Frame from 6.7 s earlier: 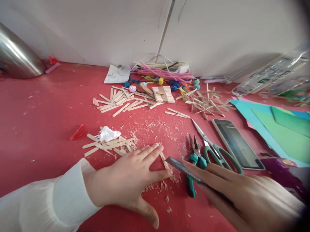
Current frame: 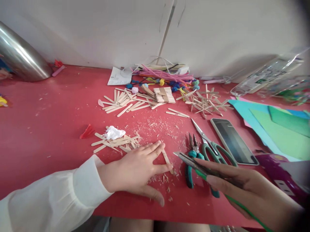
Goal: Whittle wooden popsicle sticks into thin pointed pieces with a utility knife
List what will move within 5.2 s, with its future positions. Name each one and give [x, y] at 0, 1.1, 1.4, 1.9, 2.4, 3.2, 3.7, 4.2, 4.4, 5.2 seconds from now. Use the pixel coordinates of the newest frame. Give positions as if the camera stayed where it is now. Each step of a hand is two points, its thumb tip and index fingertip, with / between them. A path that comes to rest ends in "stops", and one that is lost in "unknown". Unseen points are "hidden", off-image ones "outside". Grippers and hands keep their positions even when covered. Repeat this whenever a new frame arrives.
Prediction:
green utility knife: hidden [204, 183] [198, 183] [203, 181] [199, 182] [194, 173] [197, 181] [197, 178] [196, 179] [197, 176]
left hand: [168, 209]/[173, 166] [178, 181]/[169, 141] [178, 178]/[168, 143] [176, 188]/[170, 158] [168, 215]/[176, 167] [166, 218]/[176, 169] [170, 213]/[175, 169] [167, 209]/[174, 168] [167, 209]/[174, 169] [167, 212]/[174, 169]

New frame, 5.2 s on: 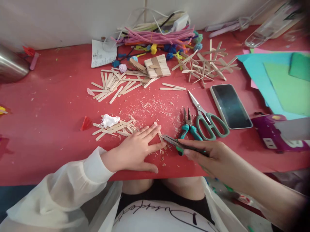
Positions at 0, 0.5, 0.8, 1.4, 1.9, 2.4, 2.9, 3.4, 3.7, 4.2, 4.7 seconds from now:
green utility knife: [185, 146] [184, 151] [183, 149] [182, 149] [181, 149] [184, 148] [187, 144] [178, 141] [182, 152] [184, 151] [181, 151]
left hand: [159, 174]/[166, 143] [159, 172]/[166, 143] [158, 172]/[166, 143] [159, 172]/[166, 143] [159, 173]/[166, 143] [161, 176]/[168, 143] [159, 168]/[163, 145] [163, 174]/[160, 146] [158, 163]/[151, 134] [159, 182]/[167, 145] [157, 181]/[165, 146]
right hand: [184, 149]/[175, 141] [193, 153]/[179, 141] [202, 153]/[181, 140] [204, 155]/[181, 140] [203, 159]/[178, 143] [185, 150]/[175, 141] [188, 149]/[181, 136] [183, 143]/[170, 131] [195, 155]/[179, 142] [190, 154]/[180, 140] [190, 157]/[178, 143]

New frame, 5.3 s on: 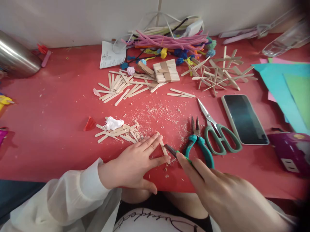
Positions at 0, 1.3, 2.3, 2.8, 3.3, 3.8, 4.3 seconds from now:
green utility knife: [184, 161] [186, 161] [185, 160] [185, 160] [184, 159] [186, 158] [192, 158]
left hand: [160, 194]/[170, 156] [158, 189]/[169, 157] [158, 188]/[169, 157] [158, 186]/[168, 157] [158, 189]/[169, 157] [161, 193]/[170, 156] [160, 185]/[168, 159]
right hand: [209, 181]/[182, 157] [196, 167]/[181, 151] [213, 176]/[184, 157] [211, 175]/[184, 155] [206, 174]/[179, 155] [190, 160]/[175, 151] [194, 167]/[183, 149]

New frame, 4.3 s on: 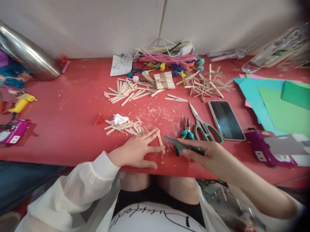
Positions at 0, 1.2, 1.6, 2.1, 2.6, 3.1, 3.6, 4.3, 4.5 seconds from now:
green utility knife: [183, 146] [177, 101] [173, 106] [174, 107] [172, 109] [176, 105] [178, 105] [176, 107] [178, 106]
wooden popsicle stick: [160, 140] [163, 113] [161, 117] [162, 125] [162, 126] [165, 119] [165, 120] [166, 119] [163, 125]
left hand: [157, 168]/[164, 148] [162, 111]/[161, 115] [164, 118]/[160, 119] [163, 119]/[159, 126] [163, 120]/[160, 125] [165, 117]/[163, 122] [165, 116]/[162, 122] [168, 118]/[163, 124] [161, 109]/[157, 119]
right hand: [183, 151]/[177, 140] [170, 107]/[173, 106] [168, 111]/[176, 112] [168, 113]/[177, 114] [167, 115]/[176, 116] [168, 112]/[176, 113] [170, 111]/[173, 109] [168, 115]/[176, 115] [168, 116]/[172, 112]

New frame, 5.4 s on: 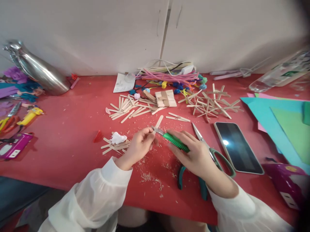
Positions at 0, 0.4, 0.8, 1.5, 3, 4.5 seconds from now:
green utility knife: [173, 140] [172, 141] [173, 140] [175, 136] [192, 130] [178, 137]
wooden popsicle stick: [157, 125] [156, 124] [157, 124] [155, 125] [176, 144] [168, 161]
left hand: [155, 132]/[155, 141] [154, 133]/[156, 137] [153, 132]/[154, 137] [153, 132]/[153, 138] [164, 147]/[171, 143] [172, 153]/[169, 166]
right hand: [173, 145]/[168, 133] [173, 143]/[168, 133] [173, 142]/[169, 133] [180, 139]/[178, 129] [179, 136]/[181, 136] [167, 145]/[169, 143]

